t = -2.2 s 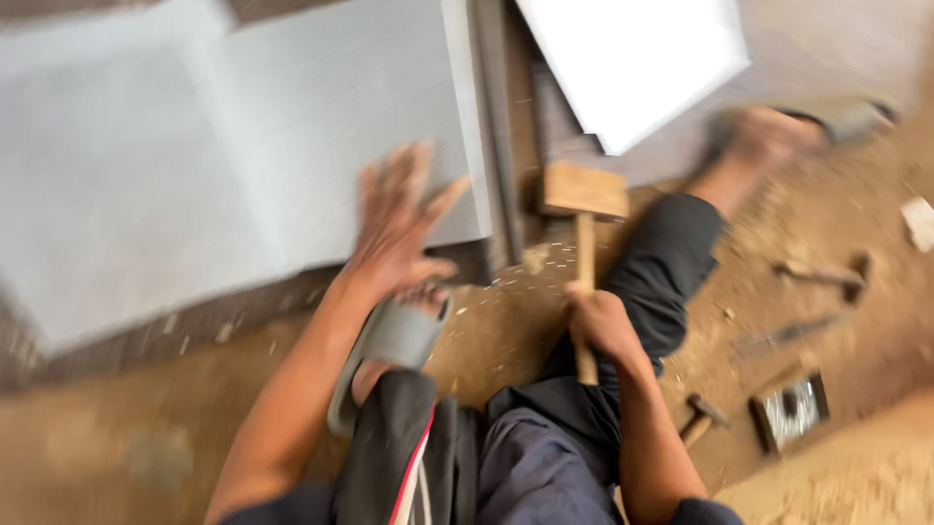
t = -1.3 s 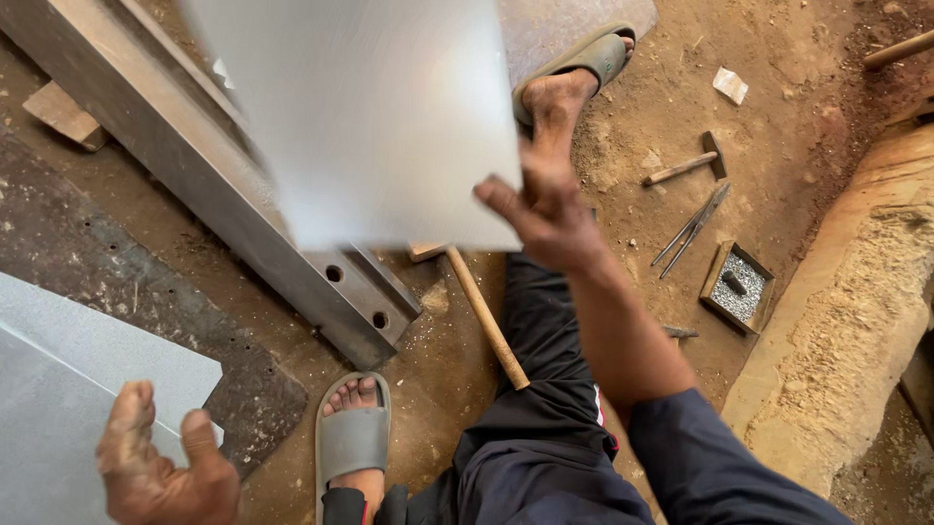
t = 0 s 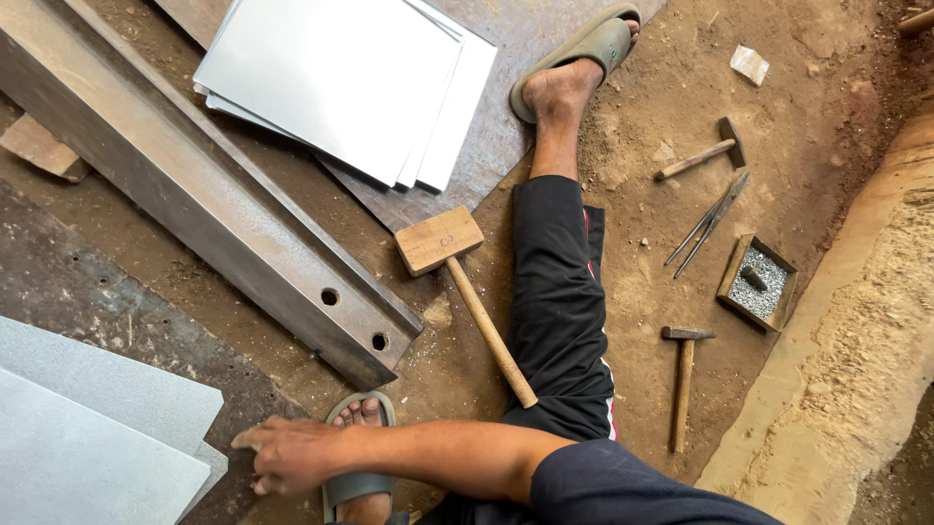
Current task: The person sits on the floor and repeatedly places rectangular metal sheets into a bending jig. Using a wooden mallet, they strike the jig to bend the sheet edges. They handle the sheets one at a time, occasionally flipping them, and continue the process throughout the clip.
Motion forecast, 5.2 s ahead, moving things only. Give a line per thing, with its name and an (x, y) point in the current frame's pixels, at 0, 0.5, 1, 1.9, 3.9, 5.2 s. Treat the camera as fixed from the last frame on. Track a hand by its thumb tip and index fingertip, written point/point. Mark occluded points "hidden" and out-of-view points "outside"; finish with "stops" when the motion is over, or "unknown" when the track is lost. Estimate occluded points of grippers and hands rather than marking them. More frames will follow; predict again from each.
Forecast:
wooden mallet: (451, 264) (451, 264) (451, 264) (451, 264) (438, 282) (302, 93)
square galvanized metal sheet: (73, 467) (87, 444) (219, 308) (217, 285) hidden (254, 278)
right hand: (253, 503)/(277, 489) (340, 318)/(331, 299) (364, 316)/(356, 305) (356, 302)/(360, 302) (500, 332)/(508, 358) (350, 229)/(380, 253)

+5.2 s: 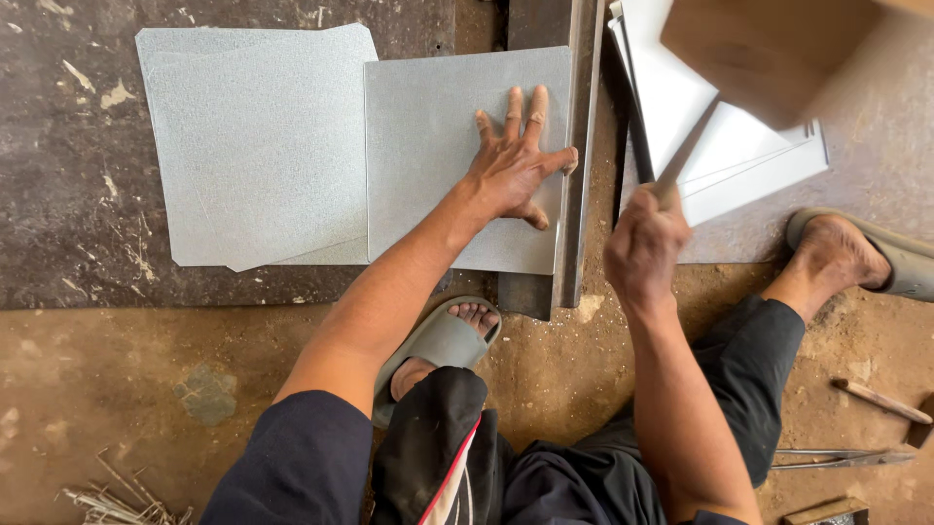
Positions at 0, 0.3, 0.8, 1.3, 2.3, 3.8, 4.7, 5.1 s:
wooden mallet: (737, 80) (668, 113) (755, 123) (740, 107) (622, 162) (724, 205) (607, 238) (663, 271)
left hand: (542, 232)/(573, 158) (539, 231)/(573, 155) (539, 232)/(570, 156) (538, 230)/(576, 154) (521, 137)/(524, 99) (528, 138)/(537, 98) stops
right hand: (638, 196)/(624, 230) (628, 227)/(620, 266) (635, 212)/(610, 245) (653, 189)/(632, 221) (604, 269)/(599, 292) (628, 275)/(603, 303) (615, 315)/(591, 337) (625, 338)/(596, 365)

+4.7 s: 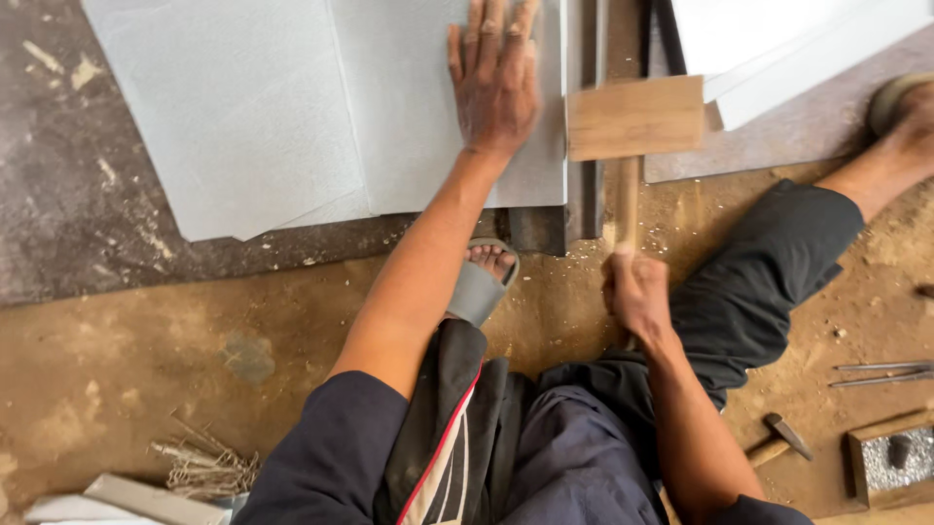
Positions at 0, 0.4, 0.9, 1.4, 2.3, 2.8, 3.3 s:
wooden mallet: (632, 153) (702, 184) (725, 117) (738, 43) (686, 215) (694, 217) (694, 217)
square galvanized metal sheet: (450, 88) (456, 94) (463, 92) (467, 80) (437, 77) (453, 63) outside
left hand: (523, 42)/outside (528, 45)/outside (525, 43)/outside (526, 43)/outside (407, 125)/(390, 97) (396, 172)/(369, 144) (420, 162)/(419, 141)
right hand: (645, 241)/(621, 268) (659, 266)/(628, 297) (672, 210)/(640, 240) (673, 151)/(652, 178) (652, 278)/(670, 284) (535, 140)/(548, 167) outside

